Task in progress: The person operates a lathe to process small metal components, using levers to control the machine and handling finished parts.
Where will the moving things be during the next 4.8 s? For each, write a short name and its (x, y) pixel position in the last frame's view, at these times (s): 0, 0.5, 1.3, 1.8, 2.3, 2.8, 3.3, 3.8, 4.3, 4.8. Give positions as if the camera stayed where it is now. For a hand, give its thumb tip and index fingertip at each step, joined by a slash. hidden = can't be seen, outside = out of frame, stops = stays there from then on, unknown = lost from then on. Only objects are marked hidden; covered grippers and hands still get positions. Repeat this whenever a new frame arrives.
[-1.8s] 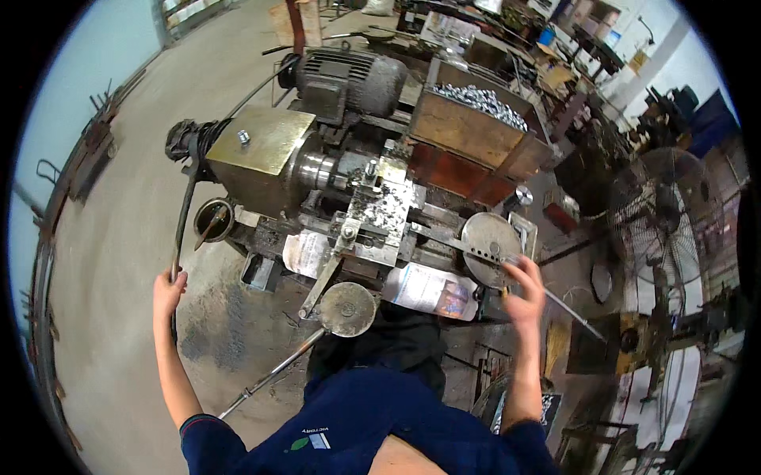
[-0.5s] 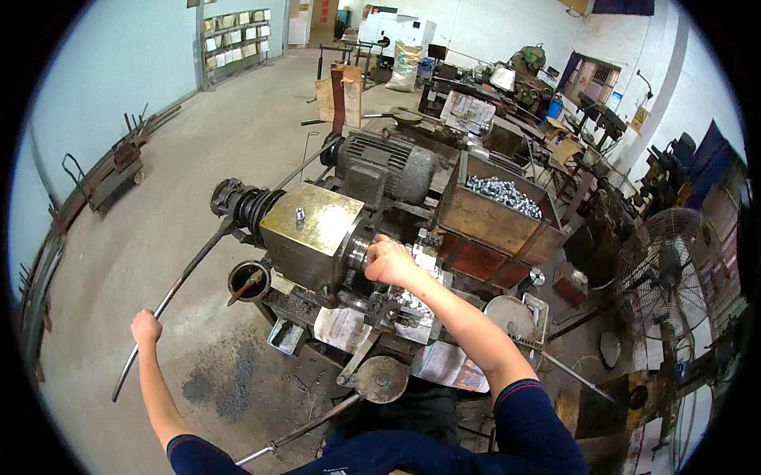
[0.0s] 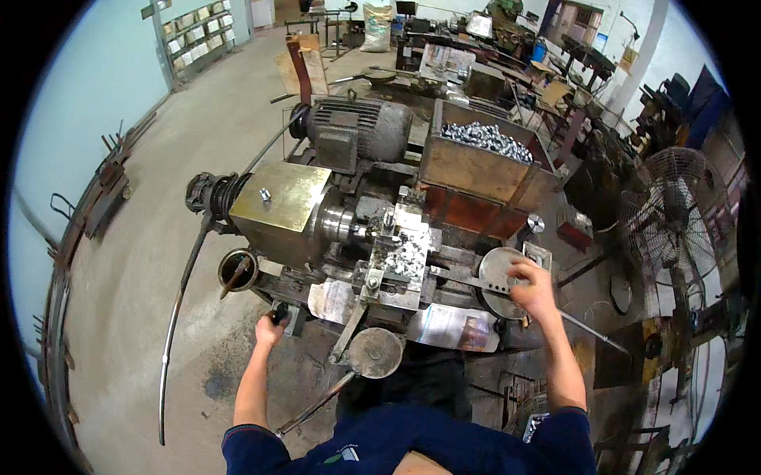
long bent metal clamp lever: (174, 321) (174, 321) (174, 321) (174, 321) (174, 321) (174, 321) (186, 316) (200, 310) (202, 304) (207, 278)
straight steel feed lever: (590, 330) (582, 329) (522, 373) (542, 363) (582, 333) stops
left hand: (278, 326)/(271, 314) (261, 327)/(258, 319) (255, 361)/(253, 353) (252, 338)/(248, 329) (280, 319)/(268, 325) (269, 325)/(262, 317) (184, 324)/(180, 334) (206, 333)/(196, 332) (209, 324)/(206, 322) (213, 318)/(207, 316)
right hand: (514, 289)/(512, 274) (579, 340)/(587, 326) (516, 410)/(526, 404) (548, 388)/(555, 383) (562, 340)/(574, 324) (463, 284)/(462, 259) (361, 250)/(359, 243) (373, 243)/(378, 234) (502, 226)/(502, 200) (581, 396)/(586, 389)

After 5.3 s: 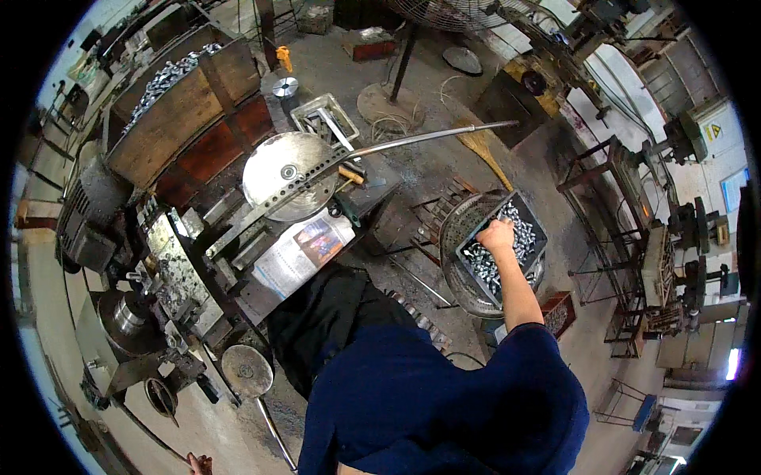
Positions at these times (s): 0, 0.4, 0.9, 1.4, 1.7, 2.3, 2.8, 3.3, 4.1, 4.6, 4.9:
long bent metal clamp lever: (155, 437) (159, 437) (175, 446) (191, 457) (193, 458) (191, 456) (179, 472) outside stops
straight steel feed lever: (438, 134) (438, 134) (438, 134) (438, 134) (438, 134) (438, 134) (438, 134) (438, 134) (425, 193) (404, 229) (411, 209)
short black switch handle: hidden hidden hidden hidden hidden hidden hidden (215, 380) (209, 389) stops
small metal workpiece: hidden (496, 225) (477, 183) (142, 294) (146, 285) (142, 290) (139, 301) (145, 295) stops
left hand: (188, 451)/(189, 450) (187, 453)/(190, 450) (194, 451)/(194, 447) (213, 459)/(210, 466) (220, 463)/(221, 469) (220, 463)/(220, 468) outside (223, 386)/(214, 383) (246, 429)/(240, 426) (228, 412)/(223, 408) (218, 410)/(211, 406)
right hand: (485, 234)/(494, 232) (487, 233)/(497, 229) (471, 198)/(468, 181) (166, 307)/(156, 299) (169, 299)/(160, 291) (153, 308)/(148, 296) (151, 315)/(146, 308) (233, 218)/(214, 203) (452, 209)/(454, 196) (435, 265)/(442, 248) (441, 232)/(445, 223)

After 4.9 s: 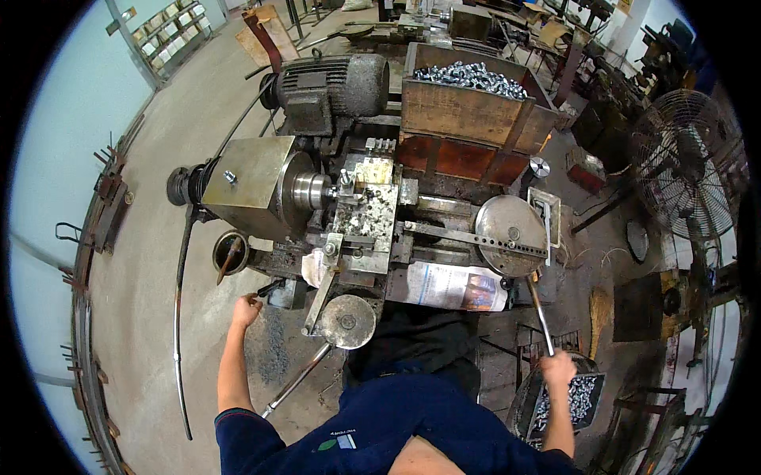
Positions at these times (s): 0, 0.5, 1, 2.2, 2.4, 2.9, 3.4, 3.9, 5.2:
long bent metal clamp lever: (178, 313) (178, 313) (178, 313) (196, 291) (198, 281) (199, 275) (200, 268) (201, 260) (190, 341)
straight steel feed lever: (546, 329) (601, 287) stops
small metal workpiece: (334, 192) (334, 192) (334, 192) (437, 115) hidden hidden hidden hidden hidden
small metal workpiece: hidden hidden hidden hidden hidden hidden hidden (570, 385) (378, 263)
left hand: (259, 304)/(256, 296) (285, 288)/(277, 297) (283, 300)/(276, 296) (210, 306)/(209, 306) (210, 302)/(209, 299) unknown
right hand: (546, 361)/(552, 358) (599, 288)/(606, 283) (555, 251)/(559, 229) (435, 139)/(444, 130) (485, 126)/(486, 97) (593, 350)/(595, 345) (558, 386)/(563, 384) (559, 386)/(566, 387) (396, 316)/(375, 285)

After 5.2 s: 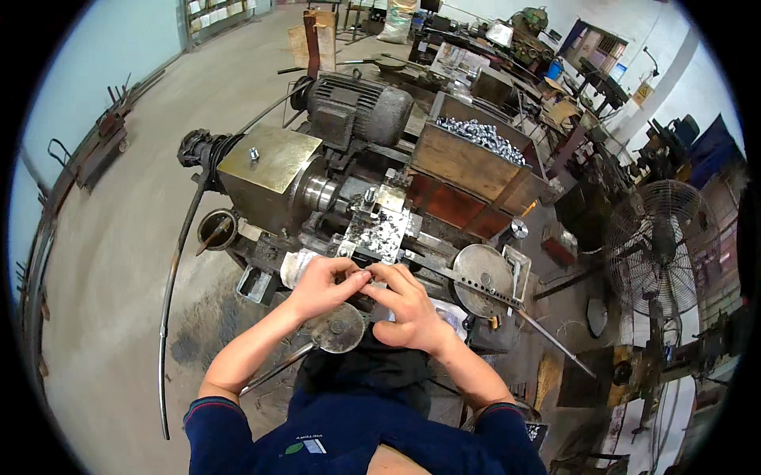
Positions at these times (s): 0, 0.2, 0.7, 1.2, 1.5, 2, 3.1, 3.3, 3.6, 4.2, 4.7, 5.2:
long bent metal clamp lever: (165, 304) (165, 304) (165, 304) (171, 261) (147, 250) (148, 268) (148, 268) (148, 268) (148, 268) (148, 268) (152, 262) (173, 273)
straight steel feed lever: (556, 342) (556, 342) (556, 342) (556, 342) (556, 342) (556, 342) (486, 370) (485, 372) (512, 373) (554, 348) stops
small metal workpiece: (364, 275) (354, 260) (344, 199) (346, 197) (343, 197) (337, 204) (337, 204) (337, 204) (337, 204) (337, 204) (340, 203) (331, 201)
left hand: (366, 276)/(360, 283) (352, 262)/(347, 269) (167, 269)/(165, 251) (166, 288)/(163, 281) (141, 267)/(141, 265) (251, 294)/(246, 283) (219, 308)/(218, 302) (224, 296)/(223, 289) (237, 286)/(233, 277) (251, 292)/(241, 284) (161, 244)/(159, 238) (181, 299)/(170, 303)
right hand: (380, 321)/(369, 289) (367, 302)/(352, 275) (349, 219)/(348, 210) (336, 202)/(345, 201) (335, 201)/(341, 199) (474, 266)/(472, 251) (478, 408)/(485, 409) (476, 408)/(482, 411) (513, 391)/(522, 394) (536, 329)/(543, 318) (352, 229)/(350, 213) (338, 223)/(341, 217)

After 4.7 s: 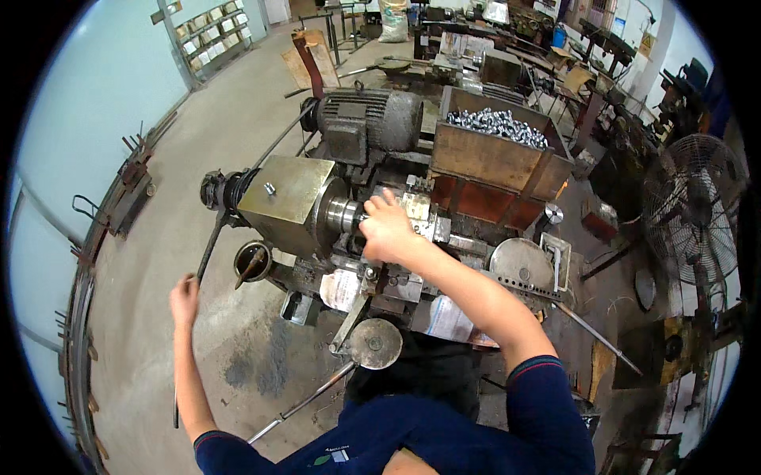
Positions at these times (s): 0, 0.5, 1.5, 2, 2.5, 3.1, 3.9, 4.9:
long bent metal clamp lever: (191, 303) (213, 310) (201, 268) (202, 262) (210, 298) (217, 308) (216, 317) (190, 308)
small metal workpiece: hidden hidden hidden (559, 425) (590, 420) (369, 222) (362, 212) (363, 221)
left hand: (197, 286)/(194, 280) (224, 334)/(214, 339) (207, 301)/(211, 298) (211, 295)/(214, 293) (219, 309)/(221, 308) (227, 332)/(217, 329) (225, 341)/(216, 339) (287, 317)/(286, 307)
right hand: (377, 247)/(374, 231) (364, 243)/(366, 235) (596, 371)/(602, 362) (553, 428)/(559, 424) (578, 419)/(585, 416) (388, 255)/(379, 239) (356, 228)/(358, 219) (537, 285)/(535, 270)

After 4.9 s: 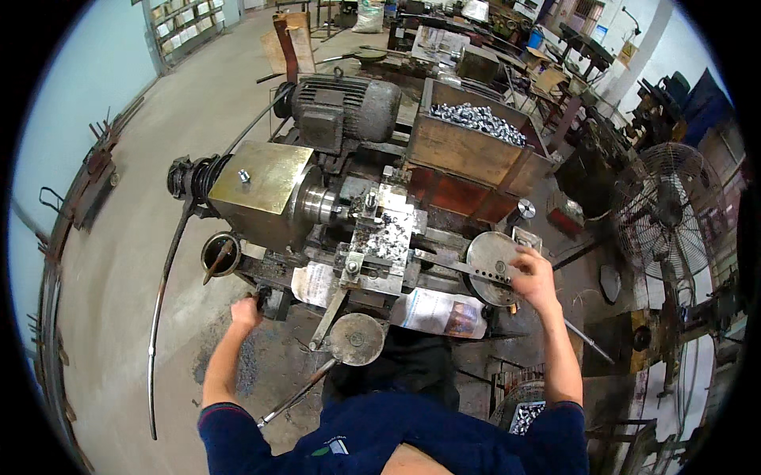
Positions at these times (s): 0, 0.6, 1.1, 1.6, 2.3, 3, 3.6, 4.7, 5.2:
long bent metal clamp lever: (159, 309) (159, 309) (159, 309) (159, 309) (159, 309) (179, 316) (183, 292) (183, 256) (323, 282)
straight steel feed lever: (578, 332) (538, 352) (509, 361) (561, 338) (570, 334) stops
small metal workpiece: (340, 210) (340, 210) (340, 210) (340, 210) (340, 210) (329, 207) (373, 194) hidden hidden
left hand: (256, 311)/(255, 301) (228, 340)/(226, 333) (235, 322)/(232, 314) (255, 303)/(248, 290) (257, 313)/(248, 302) (188, 328)/(181, 339) (192, 314)/(190, 311) (190, 296)/(187, 293) (415, 384)/(439, 366)
right hand: (516, 277)/(513, 263) (537, 374)/(547, 367) (501, 398)/(510, 395) (561, 347)/(570, 342) (499, 280)/(503, 259) (341, 231)/(342, 223) (382, 205)/(388, 190) (559, 395)/(560, 394) (528, 425)/(534, 426)

